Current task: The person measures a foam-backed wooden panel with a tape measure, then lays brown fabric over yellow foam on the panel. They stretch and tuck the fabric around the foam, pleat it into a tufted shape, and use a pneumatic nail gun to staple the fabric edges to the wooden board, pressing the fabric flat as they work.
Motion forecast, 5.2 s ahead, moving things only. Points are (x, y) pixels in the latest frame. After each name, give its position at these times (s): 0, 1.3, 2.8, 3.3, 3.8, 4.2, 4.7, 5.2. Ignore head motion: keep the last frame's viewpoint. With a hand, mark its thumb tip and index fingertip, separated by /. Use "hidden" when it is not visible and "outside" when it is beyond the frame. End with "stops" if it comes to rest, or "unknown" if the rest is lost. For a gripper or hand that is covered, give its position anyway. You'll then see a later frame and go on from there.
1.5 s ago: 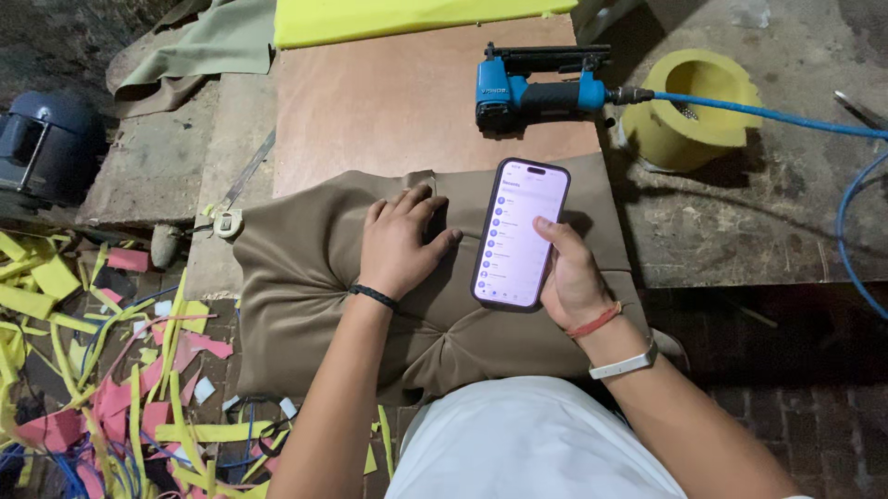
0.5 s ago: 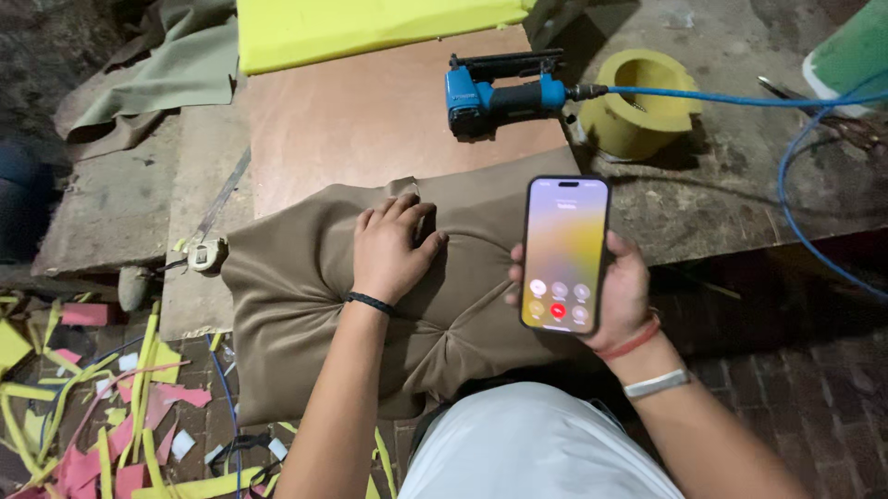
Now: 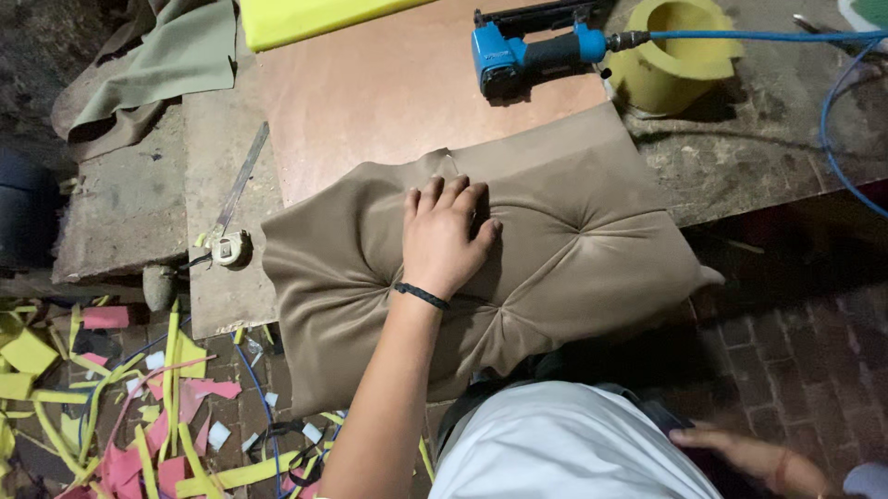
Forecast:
yellow foam container: (672, 53) (688, 35) outside outside stops
foam-padded wooden panel: (395, 94) (395, 94) (395, 94) (395, 94) (389, 93) (450, 132) (535, 181) (535, 181)
brown tufted fabric: (486, 270) (486, 270) (486, 270) (486, 270) (459, 262) (602, 254) (755, 212) (725, 256)
left hand: (493, 224)/(478, 185) (592, 236)/(532, 175) (592, 223)/(552, 171) (422, 273)/(368, 253) (281, 329)/(293, 318) (507, 408)/(455, 350) (615, 388)/(589, 335) (574, 307)/(594, 296)
right hand: (672, 423)/(674, 435) (675, 125)/(685, 76) outside (680, 212)/(673, 194) (514, 372)/(492, 321) (697, 289)/(674, 249) (746, 351)/(745, 336) (652, 396)/(616, 382)

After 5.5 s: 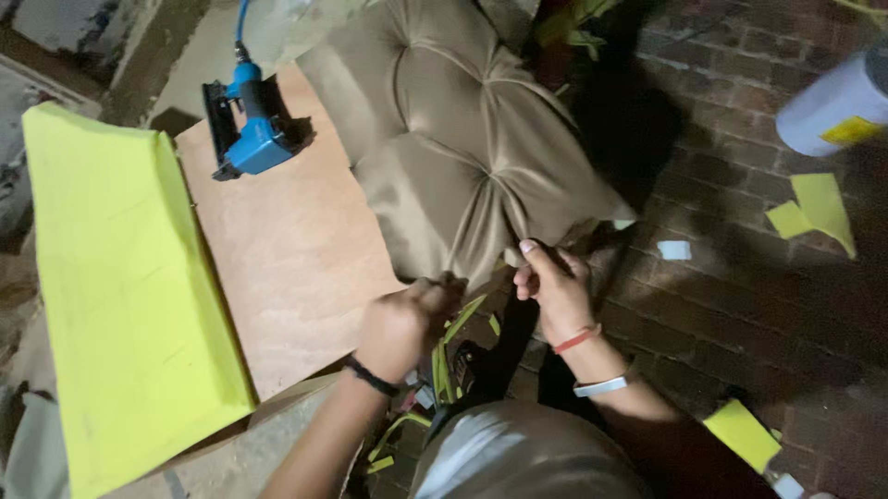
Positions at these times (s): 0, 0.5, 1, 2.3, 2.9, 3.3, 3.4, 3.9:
left hand: (454, 315)/(443, 303) (488, 183)/(490, 175) (496, 185)/(500, 178) (514, 250)/(526, 234) (527, 240)/(526, 225) (527, 215)/(529, 185) (516, 187)/(516, 146) (519, 251)/(520, 191)
right hand: (532, 243)/(526, 257) (520, 211)/(514, 215) (533, 225)/(537, 234) (543, 243)/(527, 240) (539, 241)/(532, 248) (527, 251)/(526, 273) (530, 256)/(528, 277) (527, 266)/(520, 280)

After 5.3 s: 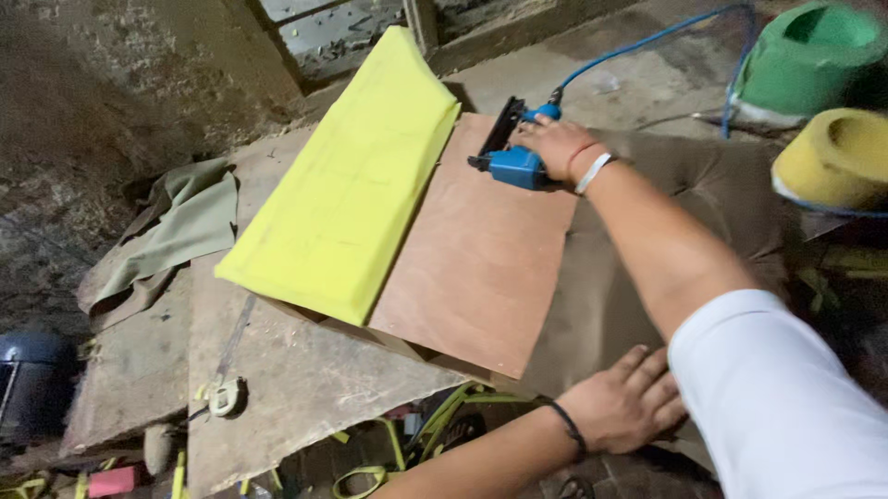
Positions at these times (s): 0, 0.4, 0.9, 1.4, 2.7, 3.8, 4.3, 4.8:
brown tufted fabric: (659, 284) (654, 312) (671, 318) (659, 318) (660, 309) (638, 279) stops
blue pneumatic staple gun: (516, 144) (550, 189) outside (575, 484) outside outside outside outside
left hand: (661, 424)/(686, 391) (668, 445)/(710, 410) (649, 439)/(695, 403) (628, 402)/(673, 373) (649, 409)/(688, 379) (810, 498)/(851, 399) outside (835, 257)/(806, 250)
right hand: (538, 175)/(509, 137) (563, 211)/(549, 174) outside (595, 481)/(593, 477) outside outside/(863, 440) outside (869, 173)/(851, 185)

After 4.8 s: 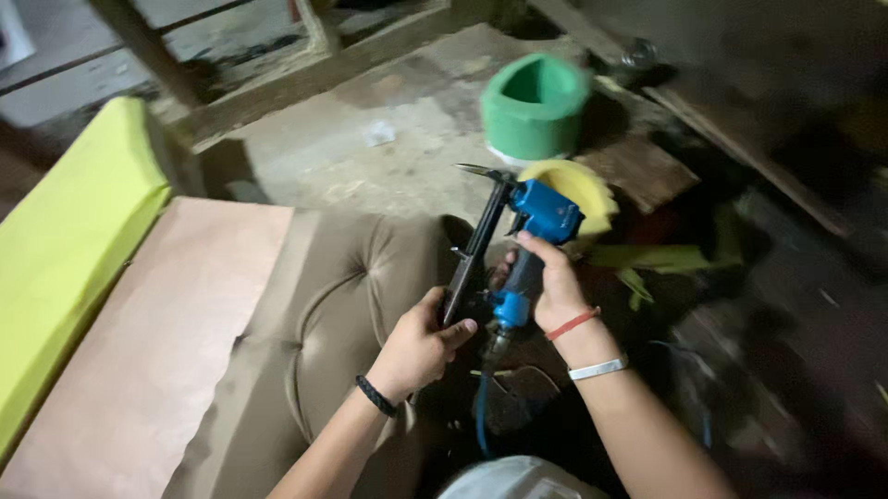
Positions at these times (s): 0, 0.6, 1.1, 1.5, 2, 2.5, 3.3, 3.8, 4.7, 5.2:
blue pneumatic staple gun: (516, 249) (448, 156) (456, 171) (467, 184) (469, 193) (470, 194) (452, 210) (460, 197) (455, 207) (446, 217)
long strip of staples: hidden hidden hidden hidden hidden hidden (426, 161) (439, 156) (440, 195) hidden
short strip of staples: hidden hidden hidden hidden hidden hidden (436, 158) (410, 147) (410, 147) hidden
left hand: (475, 322)/(464, 313) (463, 228)/(441, 218) (478, 230)/(456, 220) (492, 241)/(470, 232) (497, 246)/(479, 239) (494, 248)/(477, 241) (479, 258)/(462, 253) (479, 249)/(455, 241) (482, 271)/(457, 261) (398, 321)/(409, 299)
right hand: (524, 230)/(520, 239) (508, 102)/(507, 98) (509, 139)/(506, 136) (501, 131)/(499, 134) (498, 125)/(498, 123) (512, 137)/(501, 135) (440, 159)/(434, 144) (446, 147)/(435, 140) (456, 146)/(440, 136) (466, 203)/(464, 228)

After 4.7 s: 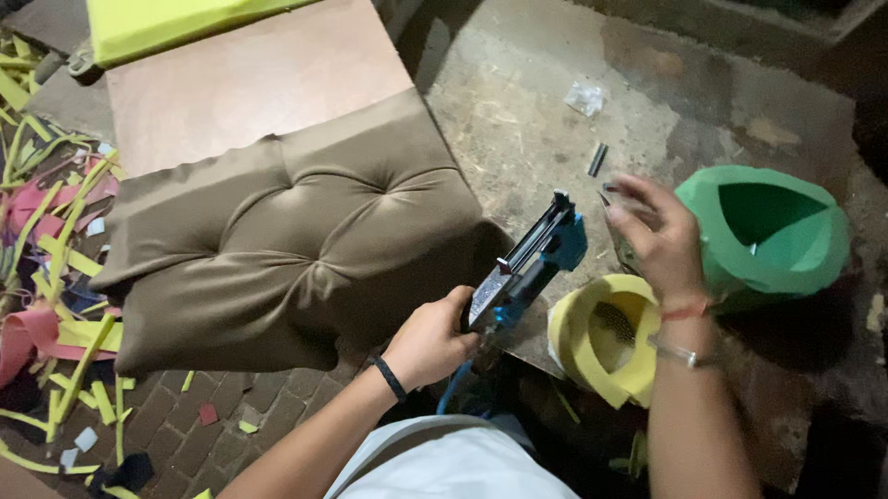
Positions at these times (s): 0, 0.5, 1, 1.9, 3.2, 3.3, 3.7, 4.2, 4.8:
brown tufted fabric: (298, 249) (298, 249) (298, 249) (276, 315) (285, 284) (285, 290) (302, 290) (274, 304) (282, 300)
blue pneumatic staple gun: (534, 263) (480, 275) (255, 299) (283, 290) (334, 277) (338, 280) (151, 413) (232, 350) (203, 349)
left hand: (479, 337)/(479, 302) (337, 300)/(381, 291) (290, 243)/(309, 288) (210, 362)/(245, 373) (219, 353)/(253, 348) (218, 352)/(250, 350) (228, 342)/(258, 354) (223, 338)/(244, 347) (225, 334)/(247, 342)
right hand: (608, 217)/(611, 190) (529, 278)/(505, 292) (272, 315)/(269, 309) (202, 375)/(212, 366) (337, 280)/(370, 245) (334, 287)/(364, 254) (118, 417)/(147, 419) (236, 372)/(224, 370) (214, 360)/(200, 366)

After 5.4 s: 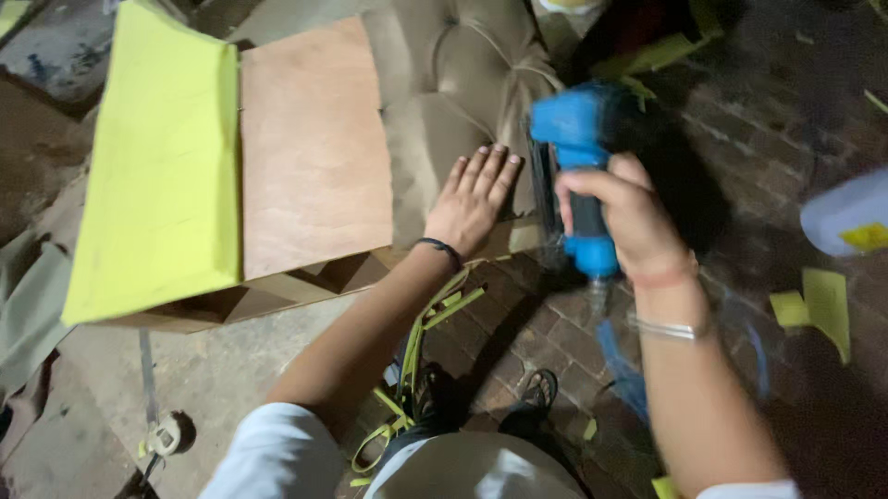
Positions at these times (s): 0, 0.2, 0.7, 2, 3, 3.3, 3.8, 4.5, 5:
brown tufted fabric: (465, 111) (459, 132) (479, 147) (471, 143) (487, 130) (486, 130) (486, 147) stops
blue pneumatic staple gun: (576, 180) (479, 86) (495, 97) (499, 93) (471, 282) (468, 308) (492, 336) (466, 303) (466, 296)
left hand: (492, 199)/(511, 155) (473, 226)/(485, 174) (407, 255)/(414, 245) (433, 241)/(451, 188) (407, 239)/(436, 192) (410, 249)/(435, 188) (469, 229)/(489, 187) (450, 240)/(480, 195) (446, 228)/(480, 192)
right hand: (569, 183)/(566, 193) (474, 122)/(473, 55) (466, 247)/(454, 260) (489, 129)/(497, 86) (489, 293)/(462, 265) (486, 331)/(473, 285) (518, 323)/(511, 335) (490, 300)/(474, 288) (489, 295)/(475, 288)

